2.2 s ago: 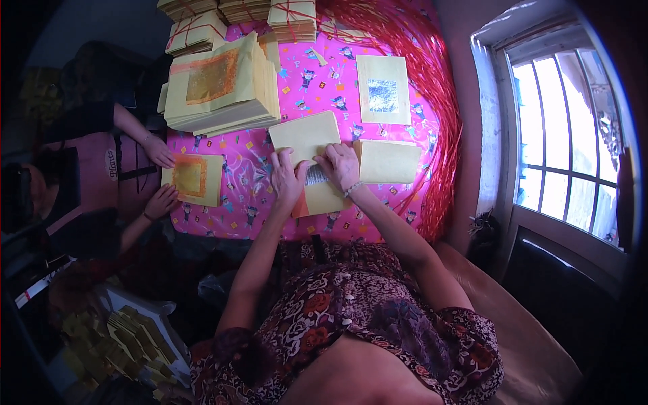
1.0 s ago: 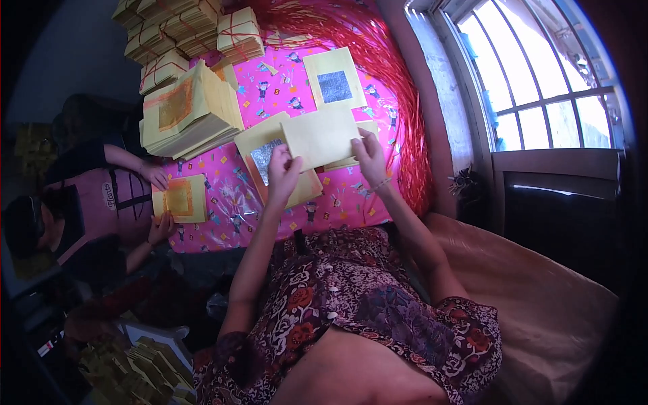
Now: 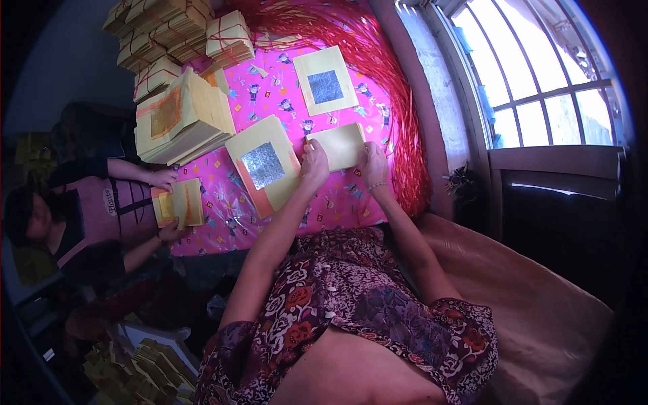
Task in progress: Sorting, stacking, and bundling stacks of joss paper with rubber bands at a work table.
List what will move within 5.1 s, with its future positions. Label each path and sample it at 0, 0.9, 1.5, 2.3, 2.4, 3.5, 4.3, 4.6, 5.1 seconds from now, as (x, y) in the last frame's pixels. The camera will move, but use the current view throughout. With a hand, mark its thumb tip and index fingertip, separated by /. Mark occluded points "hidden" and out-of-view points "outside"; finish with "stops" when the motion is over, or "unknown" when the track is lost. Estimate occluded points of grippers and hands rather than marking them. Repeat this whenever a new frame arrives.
yellow joss paper sheets with silver foil: (263, 165) (263, 165) (263, 165) (263, 165) (263, 165) (251, 170) (251, 170) (249, 170) (235, 160)
left hand: (318, 157)/(310, 142) (328, 159)/(301, 137) (285, 211)/(272, 185) (285, 207)/(269, 184) (285, 207)/(270, 185) (275, 198)/(276, 197) (276, 197)/(276, 196) (275, 197)/(275, 197) (254, 176)/(250, 172)
right hand: (361, 153)/(366, 145) (360, 143)/(368, 134) (324, 184)/(312, 171) (319, 182)/(307, 175) (319, 182)/(307, 175) (301, 187)/(305, 180) (302, 183)/(303, 181) (304, 184)/(300, 178) (292, 162)/(296, 155)

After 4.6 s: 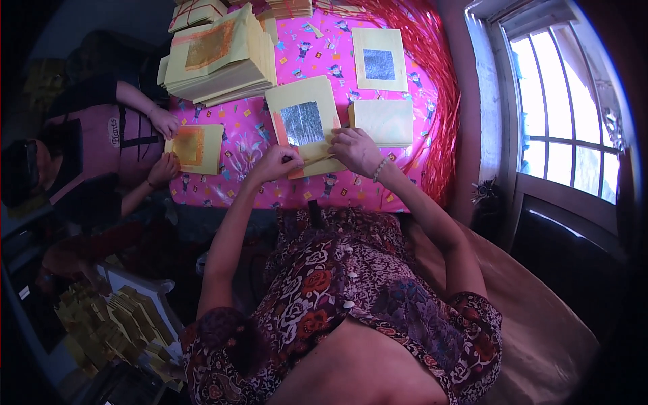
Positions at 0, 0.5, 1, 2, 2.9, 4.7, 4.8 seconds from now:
yellow joss paper sheets with silver foil: (305, 124) (300, 114) (300, 105) (299, 100) (300, 104) (376, 126) (376, 126)
left hand: (301, 164)/(300, 164) (285, 136)/(281, 131) (280, 123)/(275, 131) (310, 123)/(298, 121) (291, 127)/(289, 126) (354, 136)/(347, 116) (354, 136)/(346, 117)
right hand: (336, 157)/(333, 150) (332, 130)/(336, 125) (328, 116)/(340, 114) (325, 110)/(336, 101) (317, 131)/(322, 119) (397, 135)/(405, 129) (397, 135)/(405, 129)

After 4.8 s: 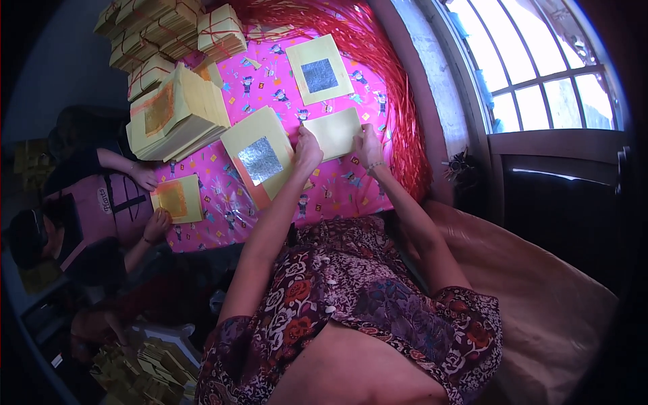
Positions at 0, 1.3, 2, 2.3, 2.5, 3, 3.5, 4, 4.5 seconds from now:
yellow joss paper sheets with silver foil: (260, 159) (260, 159) (260, 159) (260, 159) (249, 162) stops
left hand: (316, 150)/(304, 134) (276, 204)/(266, 186) (274, 204)/(264, 186) (274, 204)/(265, 188) (274, 205)/(264, 188) (255, 185)/(255, 181) (255, 184)/(254, 180) (256, 182)/(253, 182) (259, 187)/(255, 181)
right hand: (356, 137)/(363, 128) (308, 185)/(296, 159) (310, 185)/(298, 167) (308, 183)/(296, 168) (302, 177)/(302, 169) (304, 178)/(295, 169) (313, 184)/(299, 170) (311, 180)/(305, 172) (299, 169)/(300, 165)

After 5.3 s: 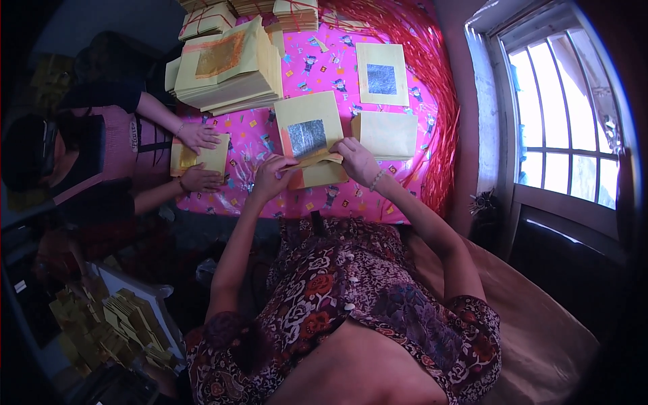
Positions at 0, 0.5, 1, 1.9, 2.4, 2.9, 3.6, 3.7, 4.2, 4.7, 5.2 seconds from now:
yellow joss paper sheets with silver foil: (309, 134) (306, 123) (307, 119) (308, 119) (307, 113) (308, 116) (308, 116) (309, 115) (302, 111) (373, 122) (377, 135)
left hand: (294, 168)/(295, 162) (290, 142)/(284, 138) (288, 131)/(282, 133) (290, 124)/(276, 119) (314, 133)/(300, 128) (306, 143)/(299, 134) (290, 140)/(288, 138) (289, 137)/(286, 136) (278, 124)/(269, 119) (348, 130)/(346, 115) (358, 144)/(348, 129)
right hand: (344, 159)/(334, 152) (335, 132)/(339, 126) (330, 123)/(342, 124) (330, 118)/(341, 119) (323, 127)/(332, 121) (322, 139)/(327, 135) (321, 135)/(328, 128) (320, 138)/(326, 125) (315, 134)/(318, 128) (402, 133)/(405, 126) (402, 142)/(406, 139)

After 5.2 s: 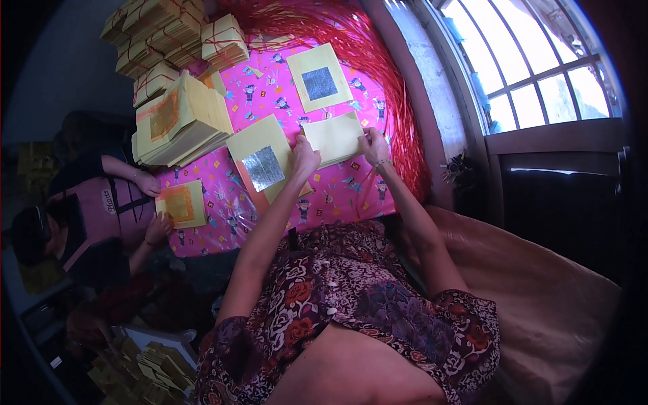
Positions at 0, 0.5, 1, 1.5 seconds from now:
left hand: (317, 152)/(303, 141) (313, 154)/(299, 129) (301, 151)/(296, 137) (276, 213)/(265, 187)
right hand: (360, 136)/(364, 132) (359, 139)/(365, 132) (355, 128)/(360, 119) (306, 192)/(296, 178)

